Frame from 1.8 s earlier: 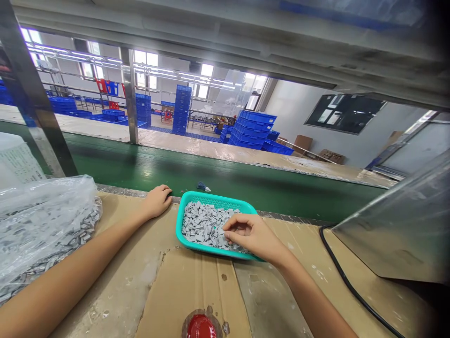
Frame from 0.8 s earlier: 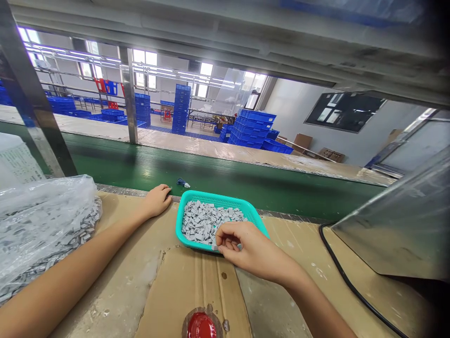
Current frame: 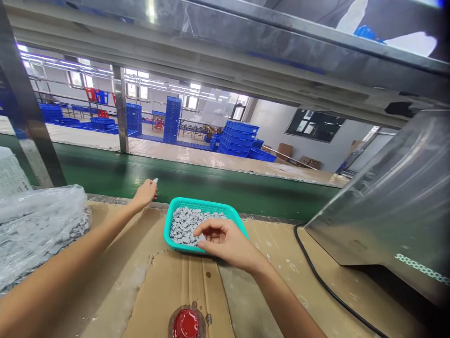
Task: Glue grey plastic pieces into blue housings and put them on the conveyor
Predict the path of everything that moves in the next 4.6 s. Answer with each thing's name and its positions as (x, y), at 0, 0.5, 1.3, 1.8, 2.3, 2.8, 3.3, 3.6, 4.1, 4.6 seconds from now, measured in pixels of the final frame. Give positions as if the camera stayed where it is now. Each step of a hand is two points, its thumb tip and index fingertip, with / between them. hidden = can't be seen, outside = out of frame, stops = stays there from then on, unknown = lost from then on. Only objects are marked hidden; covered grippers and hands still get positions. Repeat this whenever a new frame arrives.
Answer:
blue housing with grey tip: (153, 183) (141, 277) (124, 294) (128, 291) (134, 289) (137, 302) (134, 307) (137, 305) (143, 259) (148, 222)
small grey plastic piece: (201, 238) (181, 275) (189, 323) (187, 326) (191, 317) (195, 286) (182, 283) (181, 284) (168, 254) hidden
left hand: (157, 190)/(162, 190) (183, 267)/(178, 273) (171, 265)/(183, 254) (171, 259)/(180, 246) (175, 273)/(174, 254) (176, 290)/(177, 261) (177, 296)/(181, 268) (176, 295)/(185, 275) (168, 246)/(172, 229) (161, 228)/(169, 209)
right hand: (200, 243)/(193, 239) (186, 278)/(185, 283) (203, 333)/(191, 334) outside (205, 325)/(196, 330) (204, 299)/(196, 303) (192, 291)/(185, 292) (191, 292)/(182, 294) (198, 268)/(185, 251) (217, 234)/(208, 235)

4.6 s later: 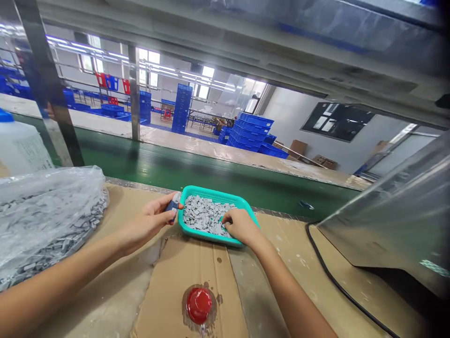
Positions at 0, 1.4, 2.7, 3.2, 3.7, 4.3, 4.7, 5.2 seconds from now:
blue housing with grey tip: (174, 205) (105, 158) (105, 158) (105, 158) (105, 158) (105, 158) (105, 158) hidden
left hand: (182, 212)/(189, 195) (222, 203)/(217, 202) (148, 181)/(154, 182) (147, 183)/(156, 182) stops
right hand: (230, 225)/(221, 225) (223, 206)/(218, 207) (222, 214)/(218, 217) (222, 212)/(216, 207) (227, 215)/(219, 211) stops

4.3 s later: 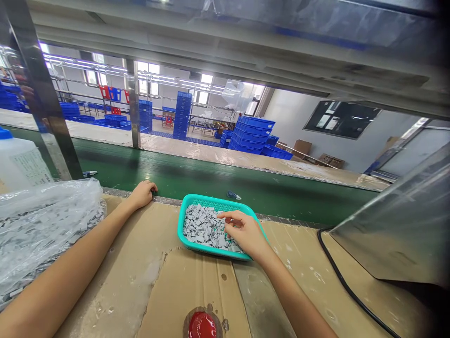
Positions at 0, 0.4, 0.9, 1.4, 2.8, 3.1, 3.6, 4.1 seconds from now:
blue housing with grey tip: (234, 195) (234, 195) (234, 195) (234, 195) (172, 228) (175, 233) (177, 247) (184, 273)
left hand: (147, 193)/(156, 192) (147, 192)/(158, 191) (148, 192)/(157, 193) (167, 190)/(177, 186) (180, 233)/(183, 216) (182, 239)/(183, 223) (188, 256)/(184, 239) (195, 288)/(185, 264)
right hand: (228, 224)/(217, 219) (227, 227)/(216, 222) (227, 227)/(216, 220) (228, 226)/(217, 220) (220, 337)/outside outside outside (223, 333)/outside

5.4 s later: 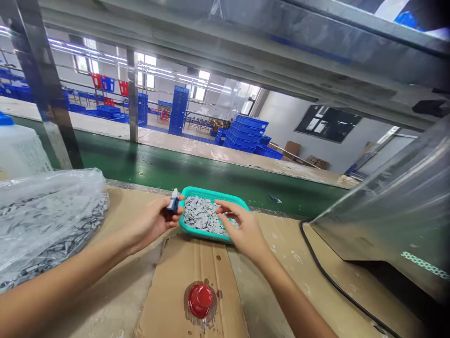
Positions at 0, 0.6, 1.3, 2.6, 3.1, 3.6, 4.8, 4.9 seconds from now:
blue housing with grey tip: (172, 204) (172, 177) (162, 172) (134, 164) stops
small grey plastic piece: hidden hidden hidden hidden (205, 221) (186, 213) stops
left hand: (174, 201)/(184, 198) (169, 182)/(171, 175) (157, 177)/(157, 169) (165, 182)/(168, 182) (163, 182)/(166, 181) (162, 182)/(166, 180) (161, 183)/(167, 183) (162, 182)/(167, 185)
right hand: (219, 218)/(210, 207) (216, 217)/(209, 219) (224, 220)/(209, 211) (220, 209)/(215, 210) (207, 224)/(205, 221) (187, 214)/(186, 213) (192, 216)/(183, 216) (192, 216)/(181, 215)

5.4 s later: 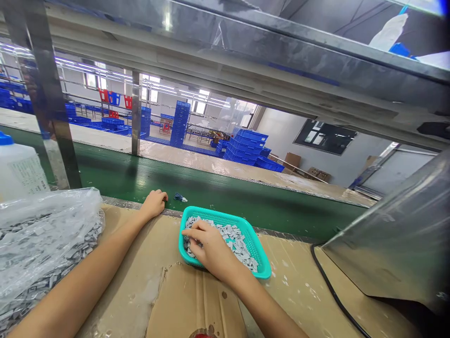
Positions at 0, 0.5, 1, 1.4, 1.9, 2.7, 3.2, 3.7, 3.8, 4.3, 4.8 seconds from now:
blue housing with grey tip: (181, 198) (181, 198) (168, 209) (184, 251) (182, 254) (186, 272) (190, 276) (202, 297) (203, 298) (205, 304) (200, 263)
small grey plastic piece: (197, 261) (211, 287) (231, 324) outside outside outside outside outside (215, 333) (215, 292) (206, 253)
left hand: (160, 201)/(167, 201) (164, 199)/(172, 188) (167, 199)/(173, 200) (189, 236)/(199, 230) (191, 243)/(201, 234) (200, 260)/(206, 252) (201, 268)/(205, 255) (213, 300)/(206, 278) (212, 302)/(207, 281) (215, 310)/(209, 290) (214, 259)/(214, 253)
right hand: (194, 238)/(181, 237) (222, 253)/(216, 244) (232, 332)/(225, 322) outside outside outside outside outside (229, 337)/outside (222, 299)/(217, 298) (218, 287)/(208, 259)

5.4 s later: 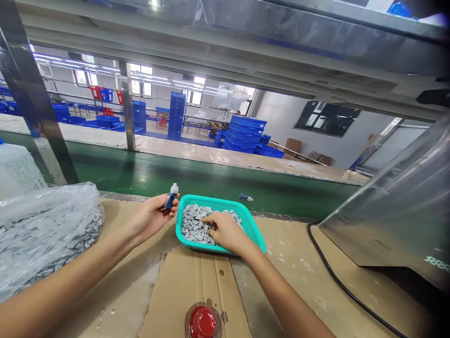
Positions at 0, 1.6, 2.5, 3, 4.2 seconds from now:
blue housing with grey tip: (171, 197) (138, 187) (138, 187) (138, 187) hidden
blue housing with grey tip: (245, 198) (222, 195) (181, 218) (186, 242) (187, 234)
small grey plastic piece: hidden hidden (227, 235) (206, 271) (206, 326)
left hand: (171, 196)/(179, 196) (228, 196)/(226, 193) (192, 217)/(191, 215) (209, 266)/(195, 251) (192, 246)/(197, 232)
right hand: (211, 230)/(197, 224) (219, 224)/(209, 220) (229, 241)/(222, 225) (217, 270)/(205, 272) (222, 331)/outside

